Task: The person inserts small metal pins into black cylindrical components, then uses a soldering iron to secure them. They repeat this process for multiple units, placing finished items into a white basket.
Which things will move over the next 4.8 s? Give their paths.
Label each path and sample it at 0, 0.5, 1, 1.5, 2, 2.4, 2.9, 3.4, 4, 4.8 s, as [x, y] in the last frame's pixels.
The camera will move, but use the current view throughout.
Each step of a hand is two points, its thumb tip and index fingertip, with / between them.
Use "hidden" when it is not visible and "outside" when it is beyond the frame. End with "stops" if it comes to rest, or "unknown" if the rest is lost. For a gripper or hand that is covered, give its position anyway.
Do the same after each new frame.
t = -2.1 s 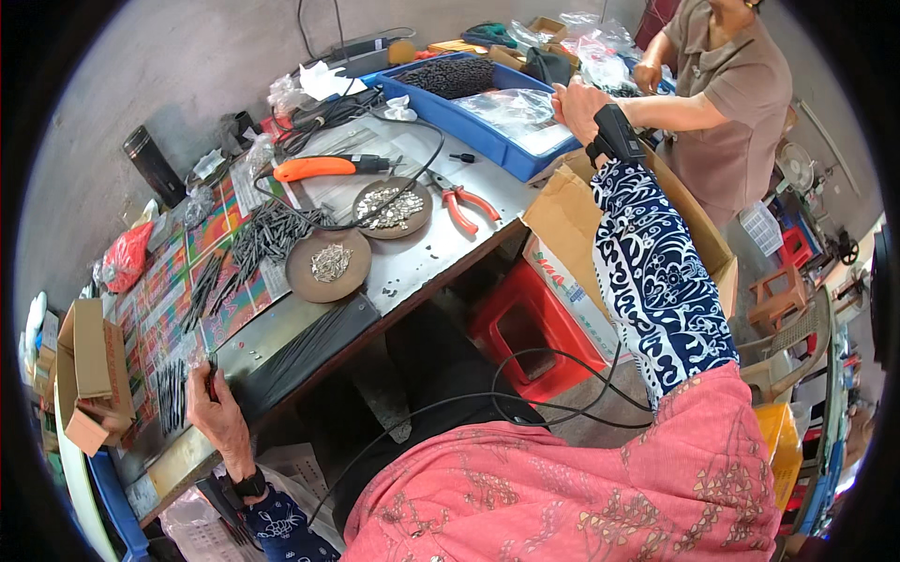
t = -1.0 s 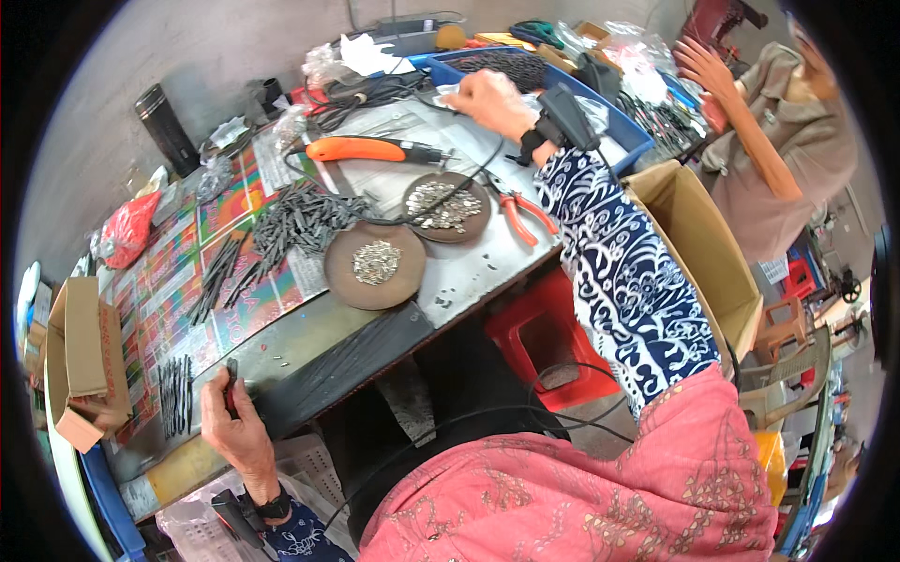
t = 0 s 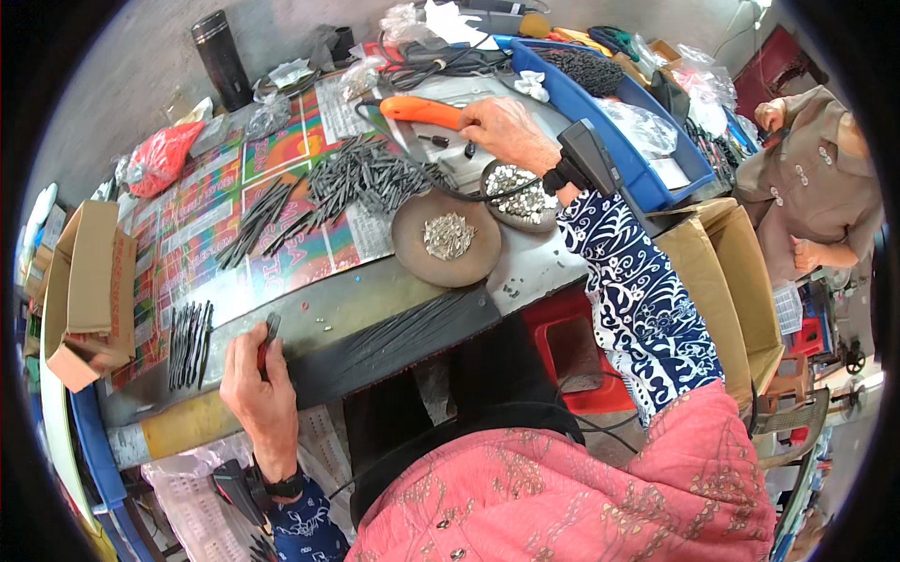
black and red compass body with metal tip: [266, 343] [277, 353] [280, 354] [286, 364] [326, 381] [341, 389] [369, 400] [378, 411] [383, 424] [395, 436]
black plastic cap with stem: [436, 140] [436, 140] [437, 140] [449, 124] [462, 254] [448, 296] [417, 367] [405, 380] [400, 406] [416, 416]
left hand: [270, 343]/[263, 328] [280, 347]/[272, 335] [284, 354]/[274, 341] [296, 365]/[283, 351] [338, 383]/[326, 368] [353, 390]/[340, 375] [378, 404]/[366, 387] [388, 414]/[377, 397] [396, 417]/[386, 404] [410, 428]/[400, 416]
right hand: [466, 130]/[466, 126] [450, 131]/[453, 120] [451, 139]/[444, 128] [454, 138]/[453, 130] [461, 261]/[450, 232] [446, 299]/[435, 267] [418, 360]/[402, 344] [413, 358]/[399, 362] [404, 390]/[401, 395] [425, 419]/[413, 405]

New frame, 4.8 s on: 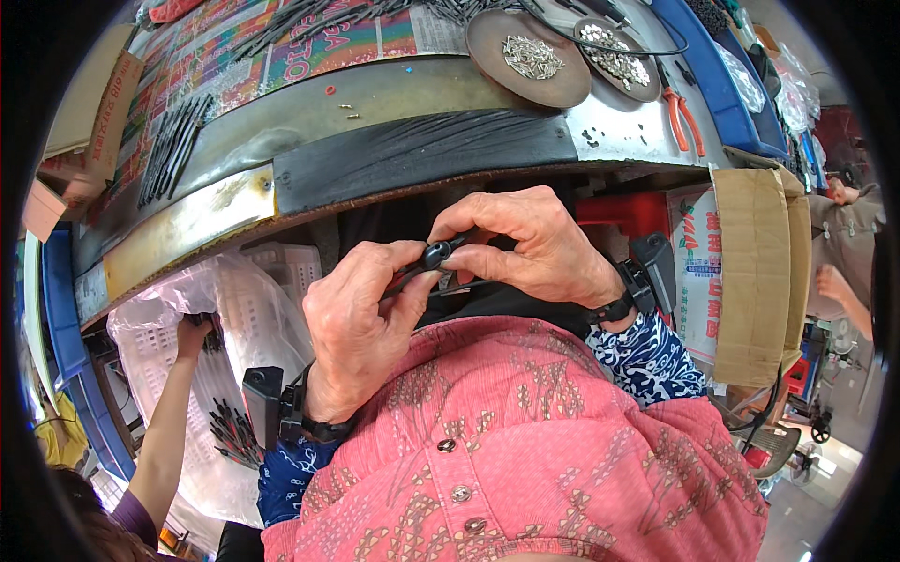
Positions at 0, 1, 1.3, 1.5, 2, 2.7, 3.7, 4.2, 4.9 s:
black and red compass body with metal tip: [404, 278] [316, 240] [281, 233] [278, 231] [298, 228] [339, 214] [358, 219] stops
black plastic cap with stem: [442, 250] [352, 202] [313, 191] [311, 187] [323, 187] [344, 196] [358, 202] [353, 197] [368, 193]
small metal pin: [353, 117] [353, 117] [350, 127] [348, 131] [344, 148] [354, 193] [359, 193] hidden hidden
left hand: [425, 272]/[417, 250] [336, 235]/[319, 209] [302, 223]/[282, 203] [300, 219]/[280, 197] [310, 226]/[293, 197] [337, 227]/[321, 191] [347, 227]/[337, 193] [347, 224]/[335, 191] [350, 230]/[343, 200]
right hand: [451, 261]/[438, 239] [389, 116]/[392, 112] [379, 116]/[388, 113] [378, 113]/[388, 111] [367, 144]/[376, 133] [371, 191]/[376, 186] [376, 197]/[380, 178] [364, 185]/[377, 170] [355, 190]/[361, 202]

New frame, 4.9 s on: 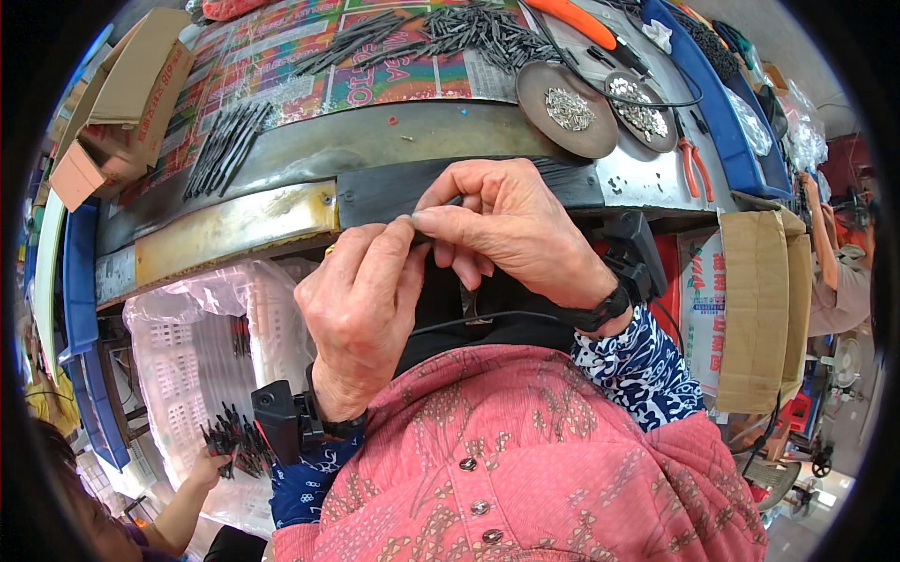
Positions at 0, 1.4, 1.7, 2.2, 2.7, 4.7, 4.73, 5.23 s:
black and red compass body with metal tip: [413, 244] [334, 235] [355, 236] [371, 233] [383, 229] [383, 253] stops
black plastic cap with stem: [429, 221] [362, 198] [382, 201] [389, 208] [390, 212] [414, 218] stops
small metal pin: [406, 138] [403, 131] [394, 201] [397, 207] [396, 207] hidden hidden hidden
left hand: [406, 252]/[407, 224] [351, 224]/[336, 203] [369, 229]/[358, 203] [379, 236]/[370, 205] [382, 237]/[374, 206] [403, 242]/[394, 217] [404, 243]/[394, 218] [411, 247]/[400, 223]
right hand: [422, 217]/[421, 227] [415, 131]/[422, 122] [407, 198]/[411, 200] [413, 208]/[414, 205] [409, 211]/[417, 203] [415, 202]/[412, 209] [418, 200]/[414, 209] [420, 205]/[420, 222]

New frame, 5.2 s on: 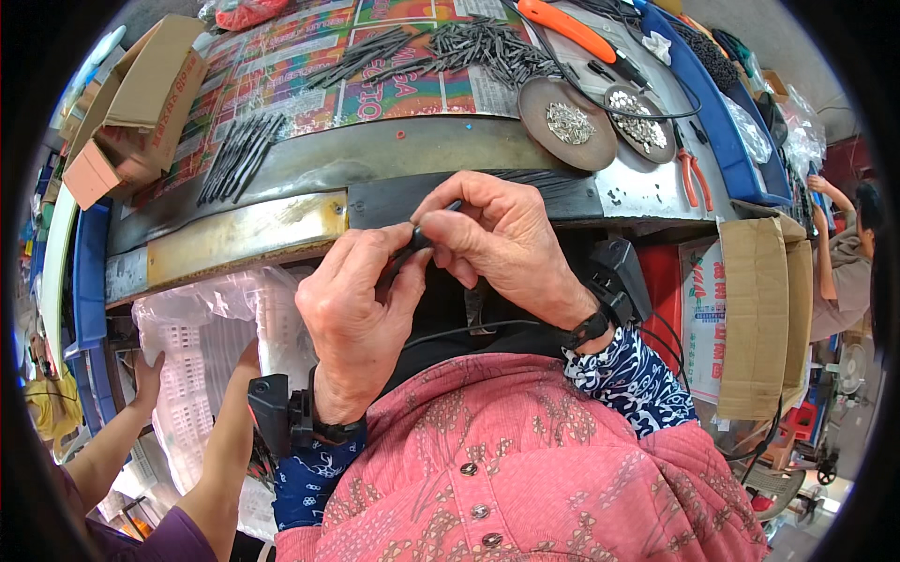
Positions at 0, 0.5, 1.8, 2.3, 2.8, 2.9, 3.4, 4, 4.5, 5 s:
black and red compass body with metal tip: [394, 263] [406, 262] [402, 269] [405, 266] [423, 263] [425, 267] [441, 300] [444, 301] [446, 305] [443, 309]
black plastic cap with stem: [425, 232] [427, 236] [436, 239] [449, 227] [454, 240] [456, 245] [464, 265] [464, 267] [469, 271] [465, 275]
left hand: [418, 256]/[408, 232] [421, 254]/[415, 235] [426, 260]/[416, 241] [429, 253]/[421, 237] [448, 261]/[437, 242] [452, 261]/[444, 246] [453, 256]/[447, 277] [450, 256]/[444, 280] [456, 264]/[450, 286] [454, 267]/[447, 286]
right hand: [426, 215]/[426, 231] [422, 217]/[423, 217] [436, 223]/[432, 232] [439, 223]/[434, 212] [462, 219]/[456, 228] [465, 224]/[459, 234] [466, 243]/[455, 248] [462, 244]/[462, 246] [470, 249]/[466, 254] [467, 253]/[463, 260]

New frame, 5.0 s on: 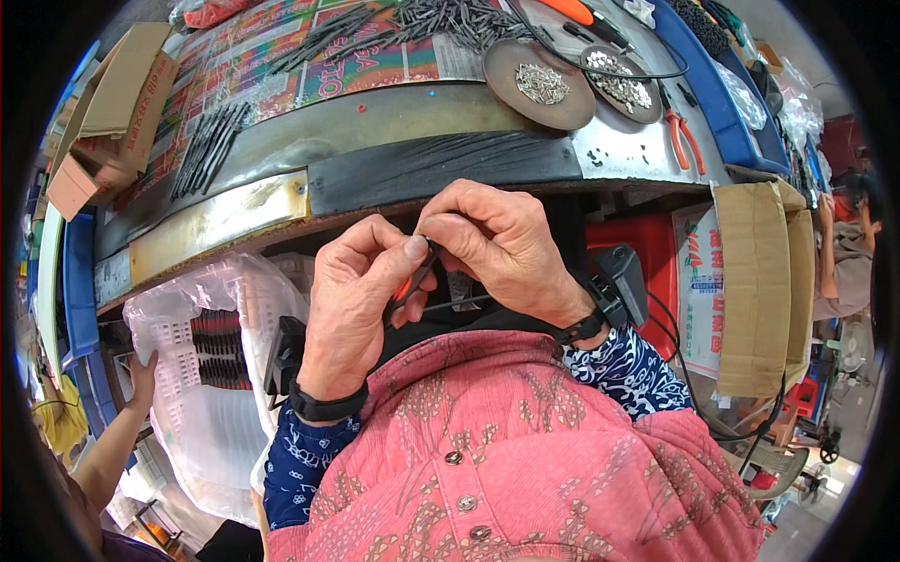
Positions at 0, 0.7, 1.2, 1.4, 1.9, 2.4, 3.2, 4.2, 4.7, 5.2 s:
black and red compass body with metal tip: [408, 284] [409, 284] [410, 290] [416, 290] [416, 291] [418, 296] [422, 295] [424, 298] [436, 280] [427, 294]
black plastic cap with stem: [429, 246] [430, 246] [433, 252] [438, 254] [440, 247] [439, 255] [440, 260] [445, 261] [453, 236] [445, 243]
left hand: [416, 239]/[411, 260] [416, 236]/[410, 263] [422, 247]/[414, 264] [427, 247]/[417, 265] [425, 254]/[425, 256] [427, 249]/[424, 268] [429, 251]/[418, 278] [436, 257]/[424, 275] [440, 266]/[434, 258] [438, 268]/[432, 262]
right hand: [427, 223]/[427, 231] [427, 221]/[430, 224] [426, 230]/[429, 238] [432, 227]/[432, 231] [440, 223]/[435, 235] [436, 229]/[431, 243] [435, 241]/[437, 239] [440, 236]/[439, 242] [440, 243]/[440, 241] [442, 235]/[440, 244]

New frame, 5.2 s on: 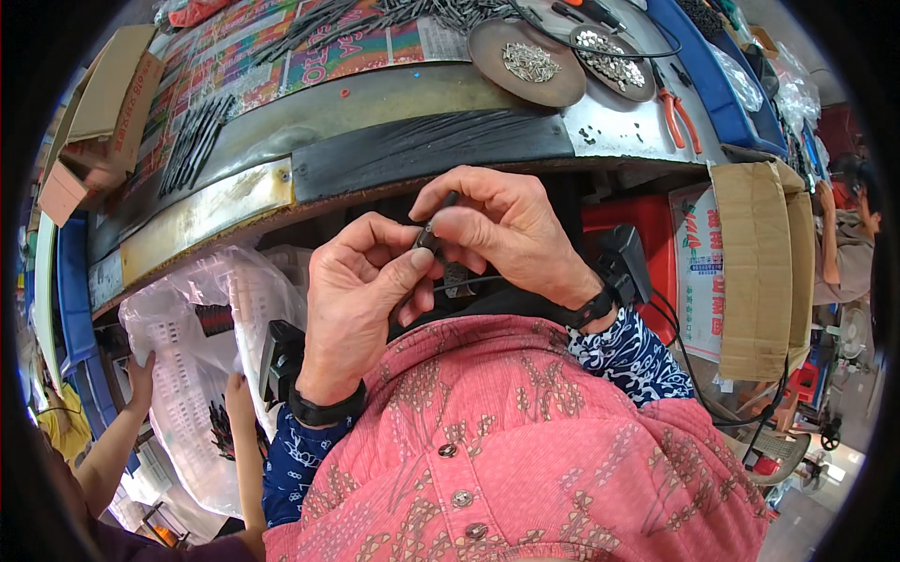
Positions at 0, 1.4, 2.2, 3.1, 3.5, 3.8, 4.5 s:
black and red compass body with metal tip: [416, 278] [417, 285] [414, 280] [410, 280] [369, 262] [350, 266] [330, 264]
black plastic cap with stem: [433, 225] [431, 239] [428, 239] [421, 240] [374, 206] [352, 202] [333, 201]
left hand: [427, 251]/[421, 245] [422, 244]/[418, 258] [411, 233]/[406, 262] [410, 236]/[406, 255] [363, 224]/[370, 225] [346, 223]/[351, 215] [329, 221]/[332, 213]
right hand: [430, 216]/[428, 226] [431, 215]/[426, 232] [424, 212]/[423, 224] [419, 217]/[415, 221] [416, 157]/[411, 144] [385, 99]/[383, 87] [357, 91]/[359, 87]

